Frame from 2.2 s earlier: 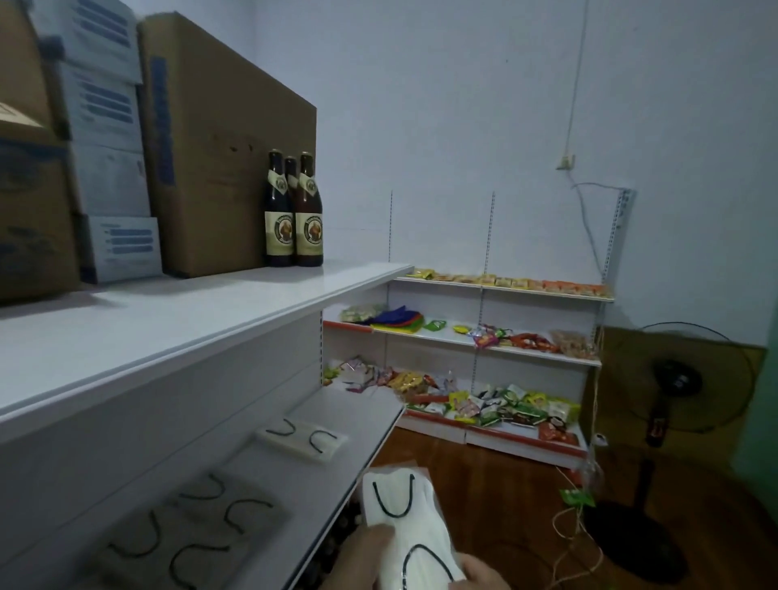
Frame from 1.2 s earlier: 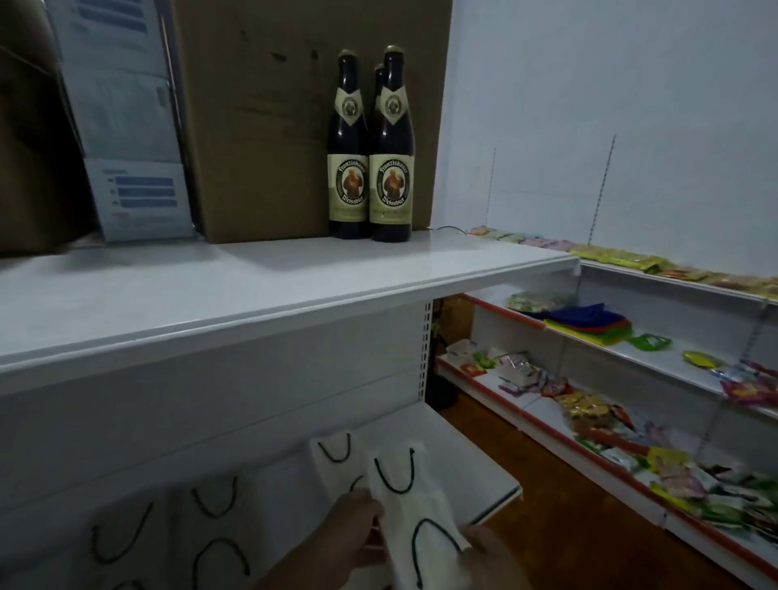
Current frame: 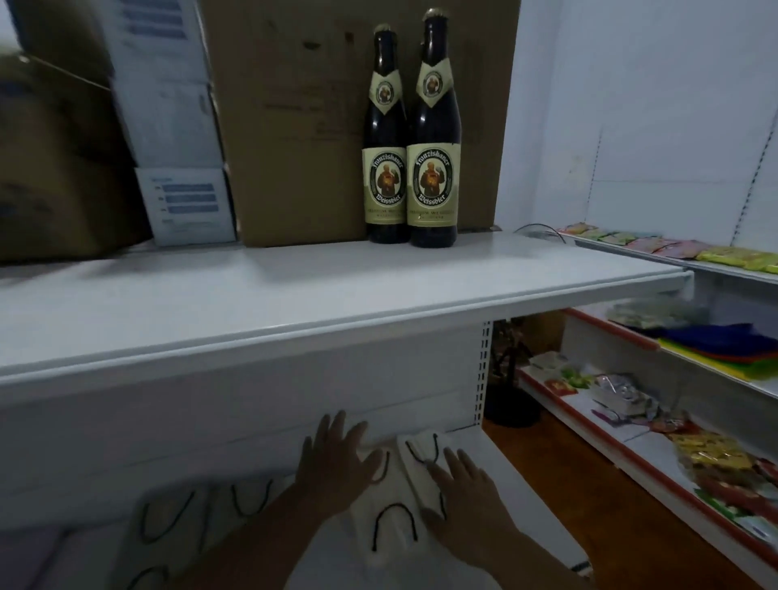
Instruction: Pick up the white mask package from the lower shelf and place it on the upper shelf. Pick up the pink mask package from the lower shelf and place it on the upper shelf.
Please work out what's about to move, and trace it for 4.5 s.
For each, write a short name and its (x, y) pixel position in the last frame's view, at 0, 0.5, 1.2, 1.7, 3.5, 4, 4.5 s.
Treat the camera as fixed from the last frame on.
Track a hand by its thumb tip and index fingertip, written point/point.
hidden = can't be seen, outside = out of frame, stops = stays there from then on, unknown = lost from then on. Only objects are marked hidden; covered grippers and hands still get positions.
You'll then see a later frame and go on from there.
left hand: (378, 447)/(364, 416) outside unknown
right hand: (415, 498)/(425, 449) outside outside unknown

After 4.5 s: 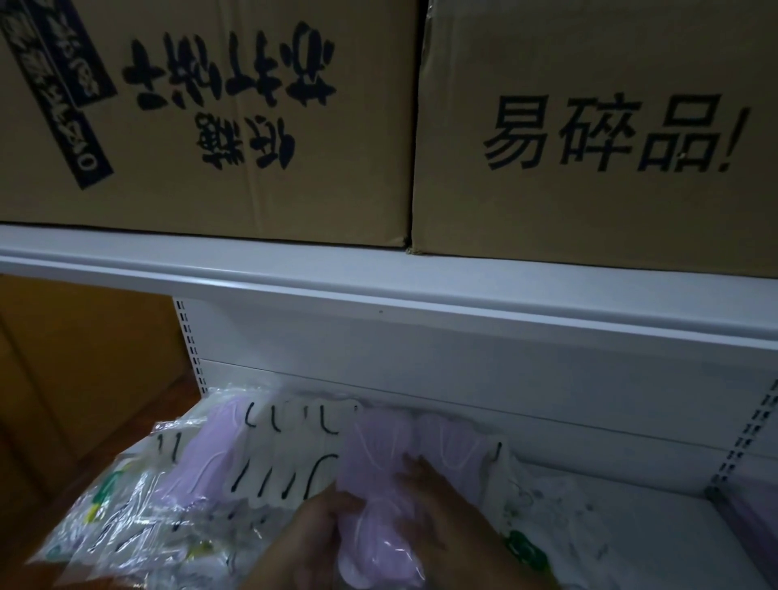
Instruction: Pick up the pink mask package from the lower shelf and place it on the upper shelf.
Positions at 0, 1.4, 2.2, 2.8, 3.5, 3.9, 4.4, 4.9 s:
pink mask packs: (379, 493) (334, 493) (337, 486) (309, 491) (502, 563) outside outside outside
left hand: (371, 516)/(389, 491) (319, 527)/(338, 475) (323, 523)/(343, 470) (291, 523)/(306, 471) (495, 579)/outside outside outside outside
right hand: (393, 517)/(394, 455) (400, 510)/(436, 453) (347, 498)/(354, 448) (400, 467)/(404, 470) outside outside outside outside

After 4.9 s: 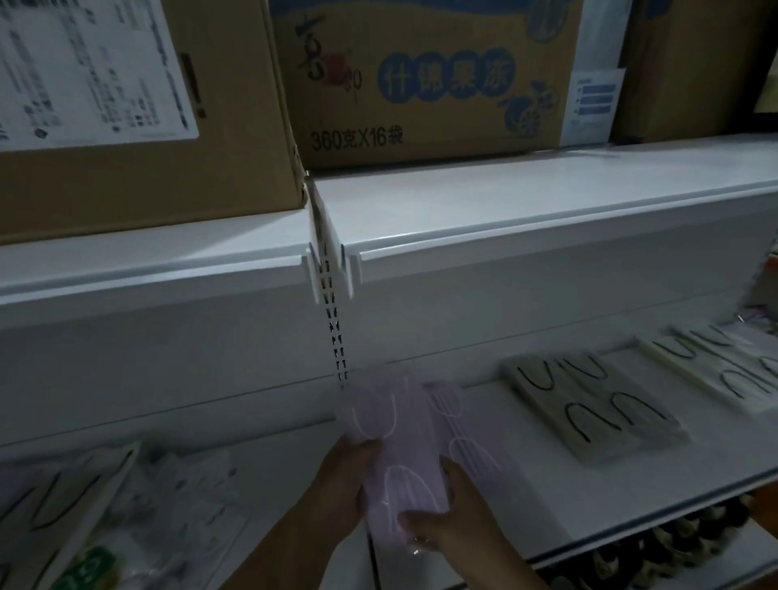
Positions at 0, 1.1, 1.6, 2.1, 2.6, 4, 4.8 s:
pink mask packs: (396, 460) (385, 444) (379, 433) hidden hidden hidden hidden
left hand: (387, 442)/(398, 427) (355, 416)/(334, 408) (136, 473)/(106, 439) outside outside outside outside
right hand: (401, 527)/(413, 470) (381, 445)/(386, 413) (208, 500)/(217, 434) outside outside outside outside

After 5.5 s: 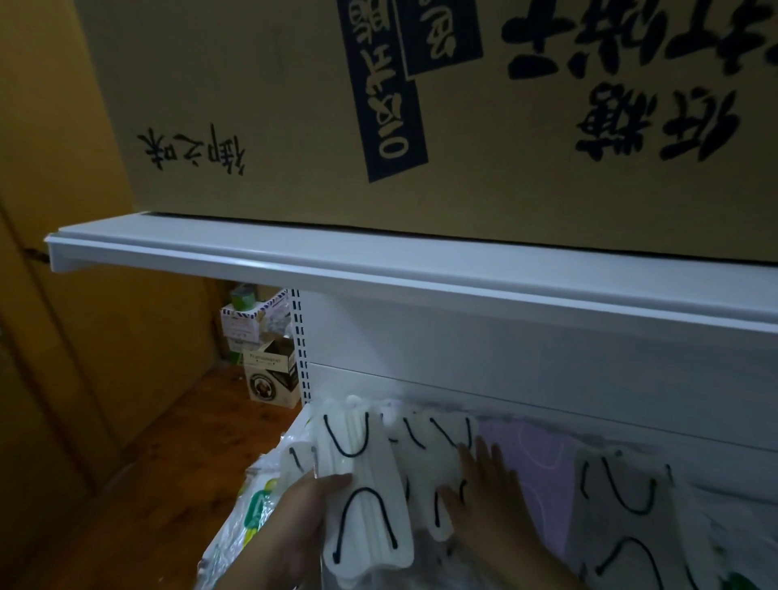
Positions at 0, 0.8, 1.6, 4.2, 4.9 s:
left hand: (354, 486)/(359, 465) (362, 482)/(375, 464) (333, 442)/(375, 460) unknown
right hand: (441, 479)/(460, 434) (348, 514)/(360, 449) (355, 498)/(368, 445) unknown

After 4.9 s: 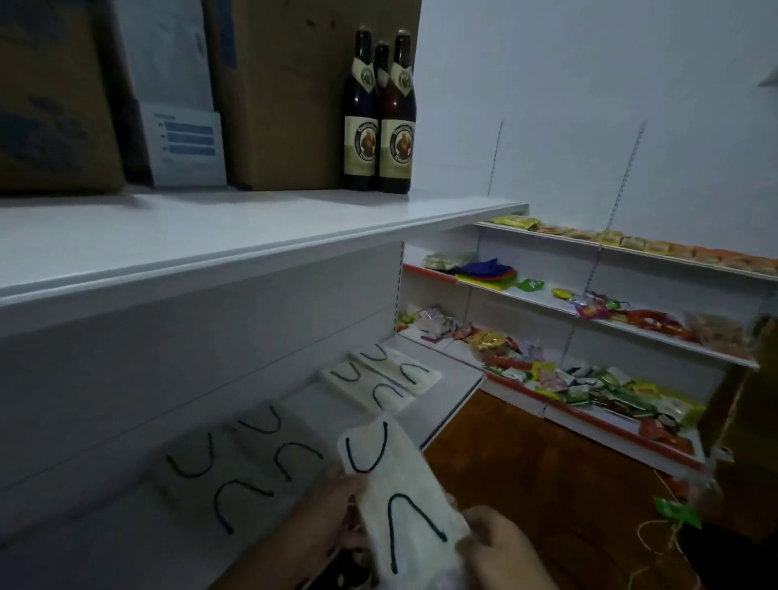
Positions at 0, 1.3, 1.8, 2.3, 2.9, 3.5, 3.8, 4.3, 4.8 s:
white mask packs with black ear loops: (396, 496) hidden (357, 371) hidden hidden hidden hidden hidden hidden

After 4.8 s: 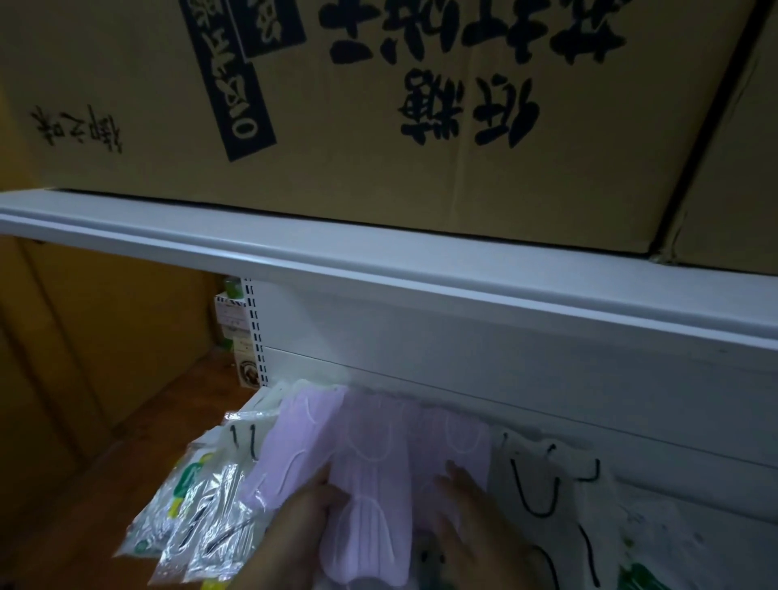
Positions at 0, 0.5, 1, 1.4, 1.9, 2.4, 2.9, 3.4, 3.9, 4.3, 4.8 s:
pink mask packs: (368, 493) (356, 465) (349, 463) (341, 467) (350, 472) (308, 480) (322, 472) (304, 459) (298, 458) (386, 498) outside
left hand: (349, 505)/(369, 467) (344, 461)/(354, 446) (341, 456)/(350, 440) (329, 470)/(338, 455) (342, 458)/(358, 459) (293, 486)/(307, 459) (307, 445)/(330, 460) (295, 471)/(307, 435) (283, 453)/(298, 430) (375, 494)/(392, 498) outside
right hand: (421, 507)/(438, 469) (441, 469)/(440, 449) (348, 513)/(363, 436) (418, 493)/(431, 454) (333, 523)/(341, 445) (371, 496)/(390, 450) (325, 518)/(320, 461) (369, 491)/(393, 445) (332, 447)/(328, 412) (407, 542)/(468, 497) outside

